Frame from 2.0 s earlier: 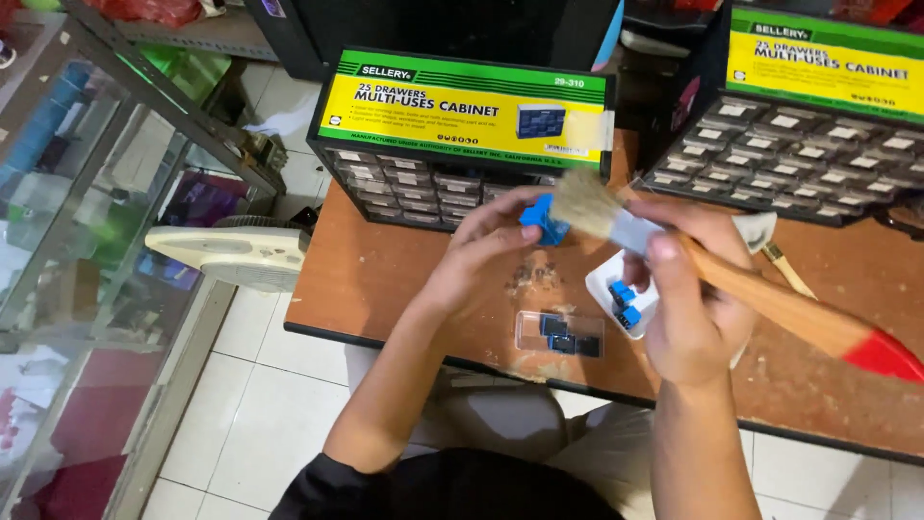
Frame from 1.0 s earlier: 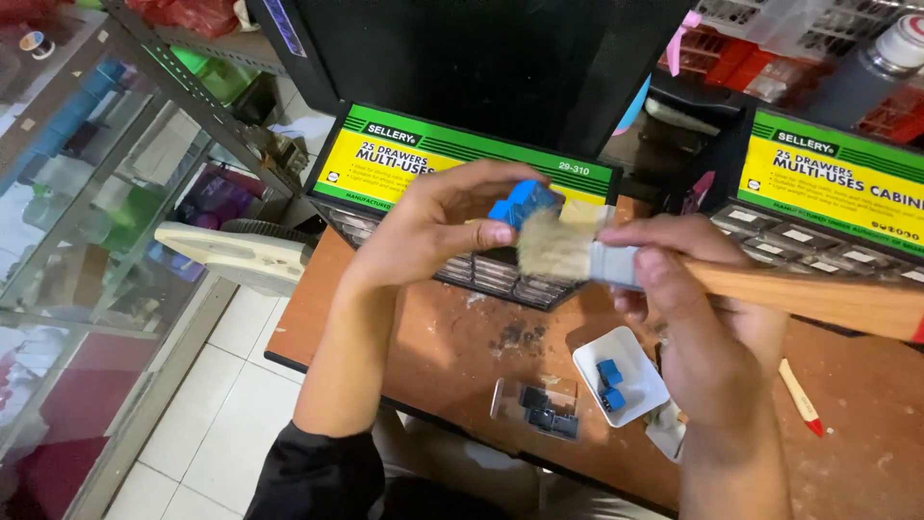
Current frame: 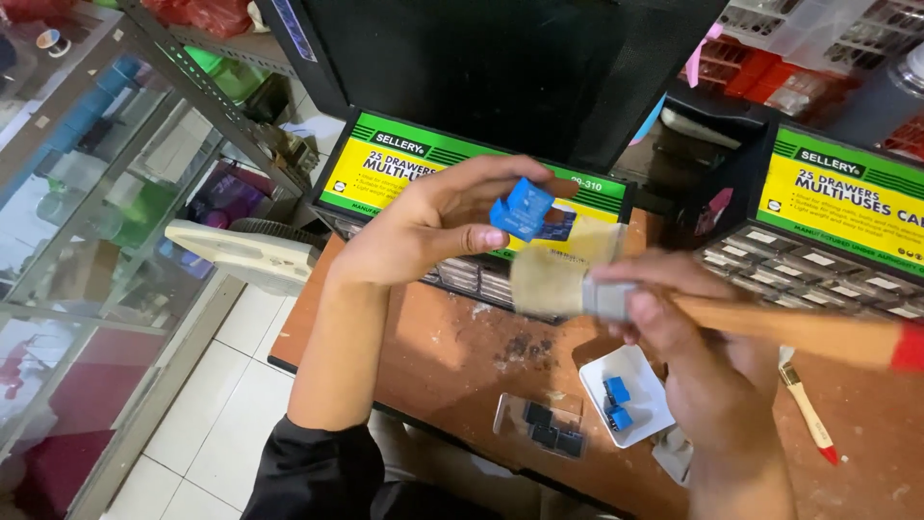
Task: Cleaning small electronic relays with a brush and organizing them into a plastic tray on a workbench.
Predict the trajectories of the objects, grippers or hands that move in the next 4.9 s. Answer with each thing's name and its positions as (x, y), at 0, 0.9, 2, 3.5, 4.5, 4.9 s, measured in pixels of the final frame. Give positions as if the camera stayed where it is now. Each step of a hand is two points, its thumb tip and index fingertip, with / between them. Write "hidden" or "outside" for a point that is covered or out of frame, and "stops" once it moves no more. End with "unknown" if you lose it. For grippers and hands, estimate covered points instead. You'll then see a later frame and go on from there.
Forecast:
small blue relay: (521, 209) (561, 258) (670, 401) (594, 403) (659, 436) (647, 418)
large paintbrush with orange, red-tipped handle: hidden (826, 447) outside (856, 455) outside outside
off-white cleaning cloth: (673, 454) (673, 454) (673, 454) (673, 454) (688, 407) (671, 435)
left hand: (513, 239)/(546, 176) (545, 290)/(585, 225) (655, 389)/(710, 383) (596, 432)/(607, 382) (653, 467)/(671, 422) (645, 446)/(662, 402)
right hand: (640, 299)/(602, 275) (711, 356)/(668, 331) outside/(735, 484) (824, 420)/(829, 420) (708, 411)/(713, 405) (703, 436)/(689, 405)

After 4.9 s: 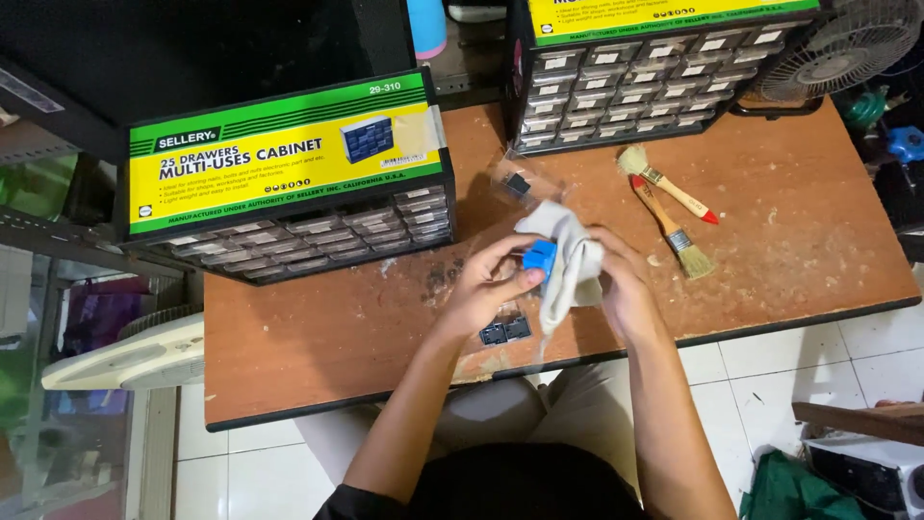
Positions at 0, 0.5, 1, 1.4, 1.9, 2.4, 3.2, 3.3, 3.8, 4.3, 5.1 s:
small blue relay: (540, 259) (525, 243) (565, 288) (549, 288) (538, 260) (526, 251) (525, 260) (526, 260) (527, 261) (518, 256) (514, 263)
off-white cleaning cloth: (569, 263) (546, 292) (610, 298) (602, 277) (576, 244) (540, 238) (541, 252) (542, 256) (550, 259) (546, 260) (539, 265)
left hand: (547, 280)/(547, 240) (528, 254)/(530, 228) (576, 314)/(574, 272) (556, 315)/(552, 272) (553, 282)/(533, 239) (530, 270)/(519, 233) (532, 279)/(534, 241) (534, 282)/(534, 241) (532, 278)/(533, 238) (520, 276)/(515, 237) (509, 268)/(510, 239)
right hand: (593, 249)/(573, 233) (561, 266)/(559, 265) (596, 241)/(585, 234) (630, 226)/(644, 193) (614, 226)/(603, 244) (525, 277)/(540, 254) (539, 282)/(549, 241) (542, 271)/(551, 243) (542, 271)/(554, 244) (543, 273)/(548, 259) (535, 271)/(537, 264)

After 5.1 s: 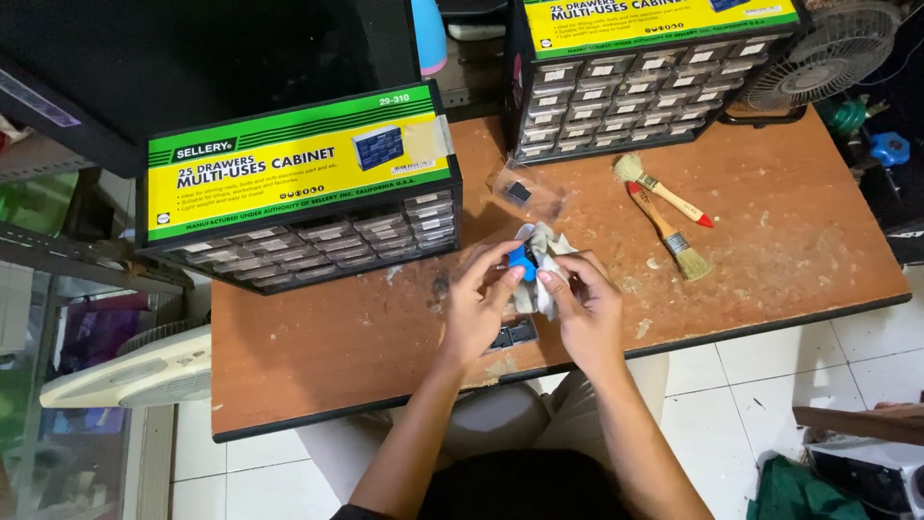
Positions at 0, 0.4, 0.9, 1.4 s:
off-white cleaning cloth: (546, 264) (537, 243) (533, 248) (537, 260)
right hand: (542, 270)/(543, 263) (527, 258)/(532, 243) (528, 258)/(530, 244) (535, 261)/(530, 257)

